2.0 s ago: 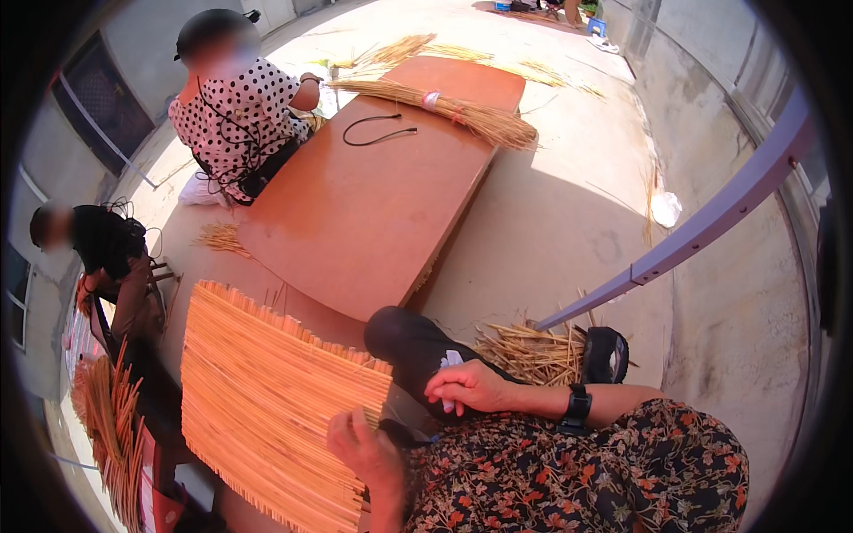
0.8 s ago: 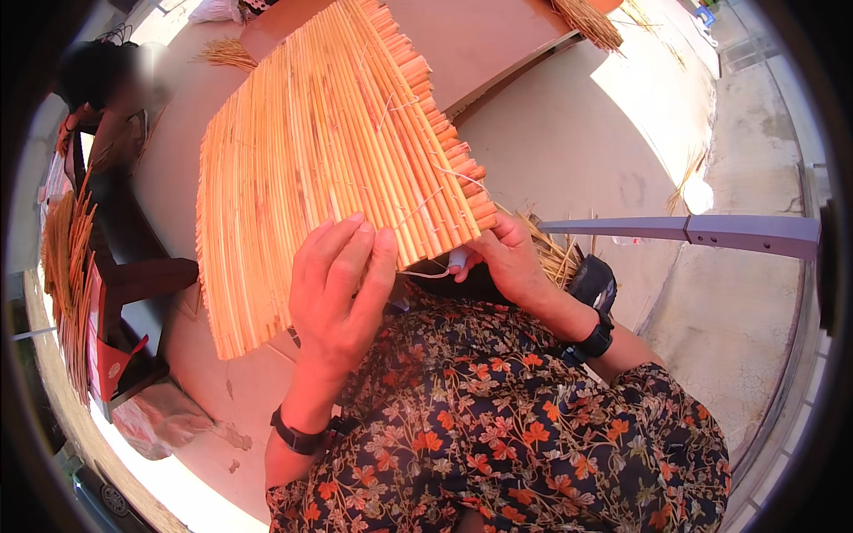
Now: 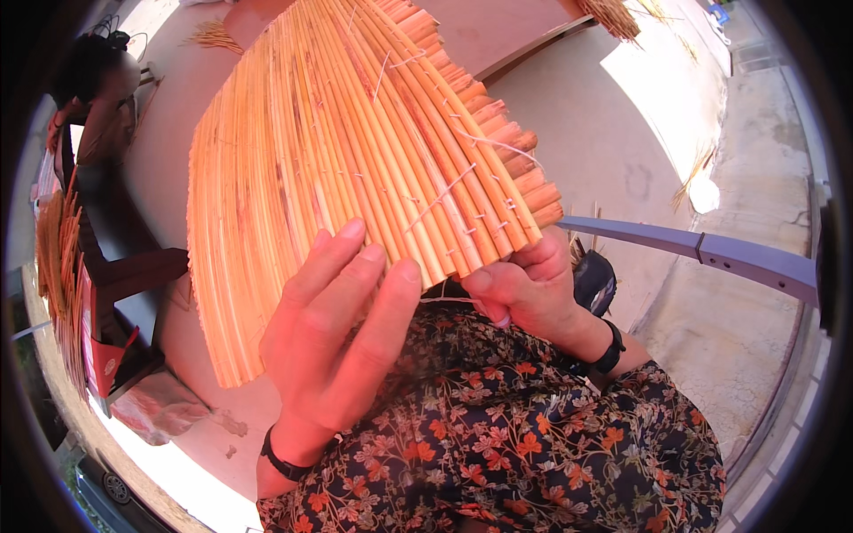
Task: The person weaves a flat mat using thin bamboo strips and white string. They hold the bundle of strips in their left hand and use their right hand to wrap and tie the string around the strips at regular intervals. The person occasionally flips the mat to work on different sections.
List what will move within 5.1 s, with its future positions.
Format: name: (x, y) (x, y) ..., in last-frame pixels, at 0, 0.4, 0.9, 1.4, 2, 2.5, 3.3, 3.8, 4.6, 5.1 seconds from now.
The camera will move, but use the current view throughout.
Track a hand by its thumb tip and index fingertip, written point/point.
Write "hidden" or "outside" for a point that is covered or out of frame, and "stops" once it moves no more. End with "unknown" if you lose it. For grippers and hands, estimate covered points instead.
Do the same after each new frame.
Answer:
woven bamboo strip mat: (346, 167) (341, 185) (345, 184) (348, 184) (343, 184) (345, 189) (346, 187) (326, 176) (177, 144) (180, 203)
white string: (446, 300) (453, 307) (462, 312) (467, 312) (456, 302) (466, 316) (465, 299) (430, 297) (350, 271) (332, 292)
left hand: (393, 293)/(408, 266) (390, 305)/(409, 276) (396, 317)/(425, 291) (402, 327)/(427, 292) (405, 312)/(427, 285) (406, 323)/(436, 296) (407, 311)/(430, 281) (380, 302)/(396, 277) (175, 315)/(120, 307) (186, 294)/(135, 277)
right hand: (467, 281)/(449, 261) (465, 296)/(447, 283) (472, 293)/(457, 288) (472, 289)/(458, 290) (463, 284)/(446, 269) (474, 281)/(454, 281) (469, 271)/(450, 277) (438, 283)/(420, 270) (437, 269)/(433, 270) (442, 238)/(426, 238)

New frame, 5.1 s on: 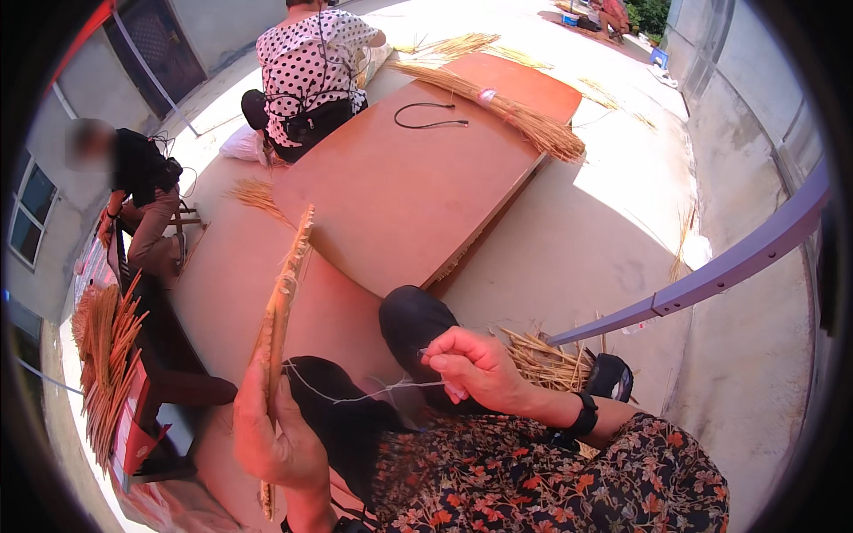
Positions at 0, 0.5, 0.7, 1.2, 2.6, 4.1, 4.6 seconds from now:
woven bamboo strip mat: (281, 326) (304, 271) (278, 310) (242, 458) (390, 245) (422, 262) (416, 285)
white string: (367, 396) (380, 415) (406, 420) (349, 469) (411, 304) (419, 322) (430, 340)
thin metal needle: (422, 350) (425, 355) (426, 357) (430, 362) (440, 251) (448, 261) hidden
left hand: (276, 378)/(250, 358) (257, 430)/(206, 401) (216, 453)/(168, 426) outside (378, 226)/(386, 192) (400, 261)/(420, 224) (405, 291)/(434, 254)
right hand: (435, 357)/(426, 359) (444, 365)/(437, 369) (472, 341)/(460, 347) (444, 372)/(434, 378) (458, 265)/(446, 258) (469, 282)/(448, 257) (470, 312)/(447, 298)

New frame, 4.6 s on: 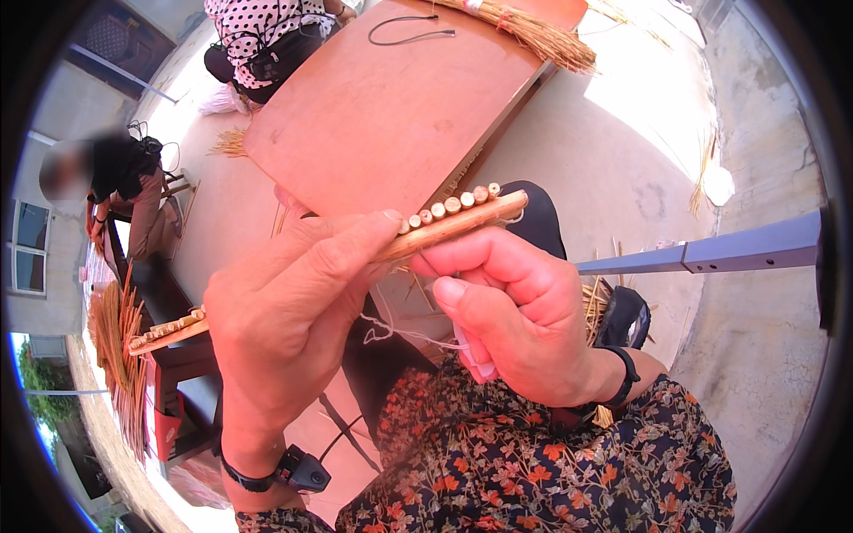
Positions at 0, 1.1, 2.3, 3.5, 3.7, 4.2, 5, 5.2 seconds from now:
woven bamboo strip mat: (367, 260) outside (318, 229) (332, 216) (355, 223) (380, 219) (393, 170) (396, 189)
white string: (393, 332) hidden hidden hidden hidden hidden (446, 238) (439, 299)

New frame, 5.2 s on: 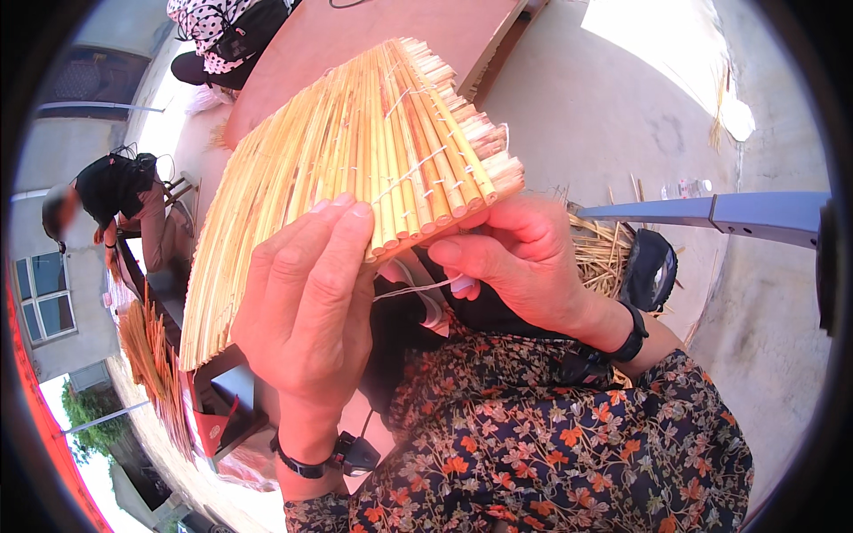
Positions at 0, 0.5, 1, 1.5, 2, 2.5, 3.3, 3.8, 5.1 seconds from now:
woven bamboo strip mat: (340, 173) (358, 225) (354, 230) (357, 227) (359, 229) (358, 225) (359, 232) (360, 235) (346, 237)
white string: (413, 289) (453, 332) (454, 339) (455, 347) (455, 354) (469, 349) (467, 346) (472, 337) hidden
left hand: (361, 246)/(361, 203) (393, 320)/(389, 305) (390, 333)/(383, 316) (410, 344)/(409, 323) (417, 341)/(422, 327) (418, 334)/(429, 321) (418, 337)/(426, 324) (423, 337)/(436, 320) (433, 312)/(440, 292)
right hand: (440, 251)/(422, 233) (460, 326)/(440, 302) (449, 333)/(421, 309) (458, 332)/(431, 309) (460, 329)/(432, 303) (473, 321)/(442, 305) (465, 322)/(441, 305) (467, 317)/(451, 313) (478, 265)/(457, 269)

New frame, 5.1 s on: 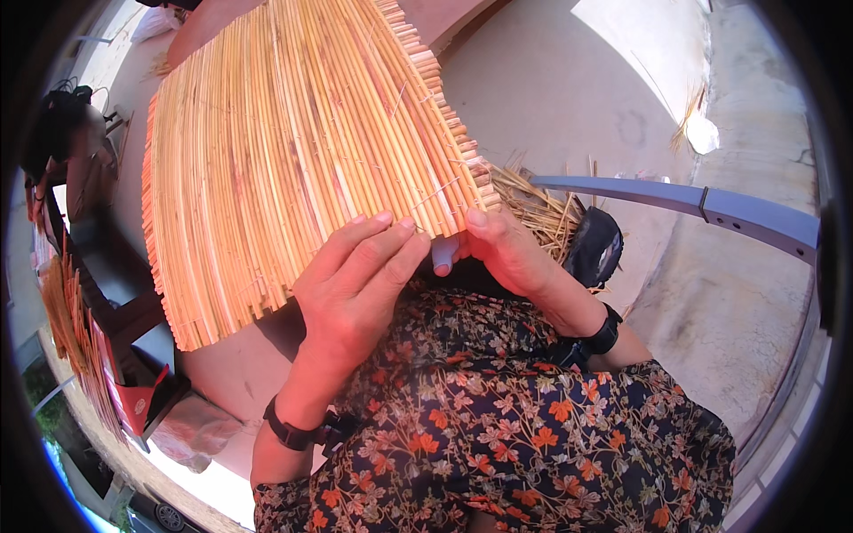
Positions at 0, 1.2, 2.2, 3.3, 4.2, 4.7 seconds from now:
woven bamboo strip mat: (300, 160) (284, 166) (284, 166) (288, 183) (298, 185) (300, 186)
white string: hidden (364, 155) (333, 172) (259, 158) (266, 148) (268, 148)
thin metal needle: hidden (362, 156) hidden (415, 181) (439, 227) (438, 229)
left hand: (401, 262)/(416, 237) (342, 152)/(344, 146) (275, 132)/(280, 127) (382, 225)/(414, 223) (418, 238)/(432, 239) (425, 239)/(432, 235)
right hand: (464, 210)/(429, 214) (385, 161)/(378, 160) unknown

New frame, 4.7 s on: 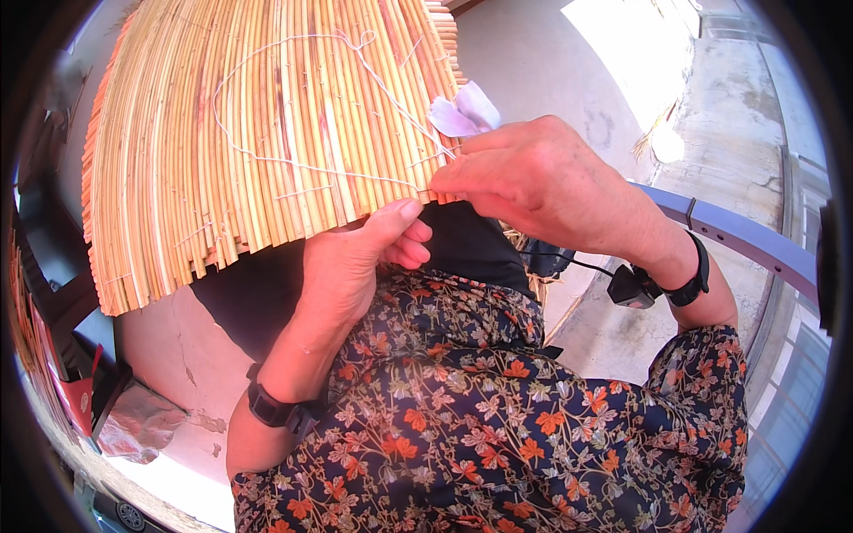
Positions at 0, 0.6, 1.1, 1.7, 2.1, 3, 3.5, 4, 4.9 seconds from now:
woven bamboo strip mat: (264, 129) (263, 130) (254, 110) (233, 105) (190, 149) hidden hidden hidden hidden
white string: (237, 73) (236, 72) (227, 69) (228, 73) (154, 128) hidden hidden hidden hidden
thin metal needle: (426, 189) hidden hidden hidden (365, 170) hidden hidden hidden hidden
left hand: (408, 201)/(411, 199) (410, 203)/(413, 204) (409, 220)/(411, 224) (352, 185)/(371, 147) (288, 190)/(313, 145) unknown
right hand: (480, 195)/(448, 184) (465, 196)/(466, 183) (435, 211)/(447, 200) (427, 137)/(434, 137) (389, 146)/(379, 139) unknown

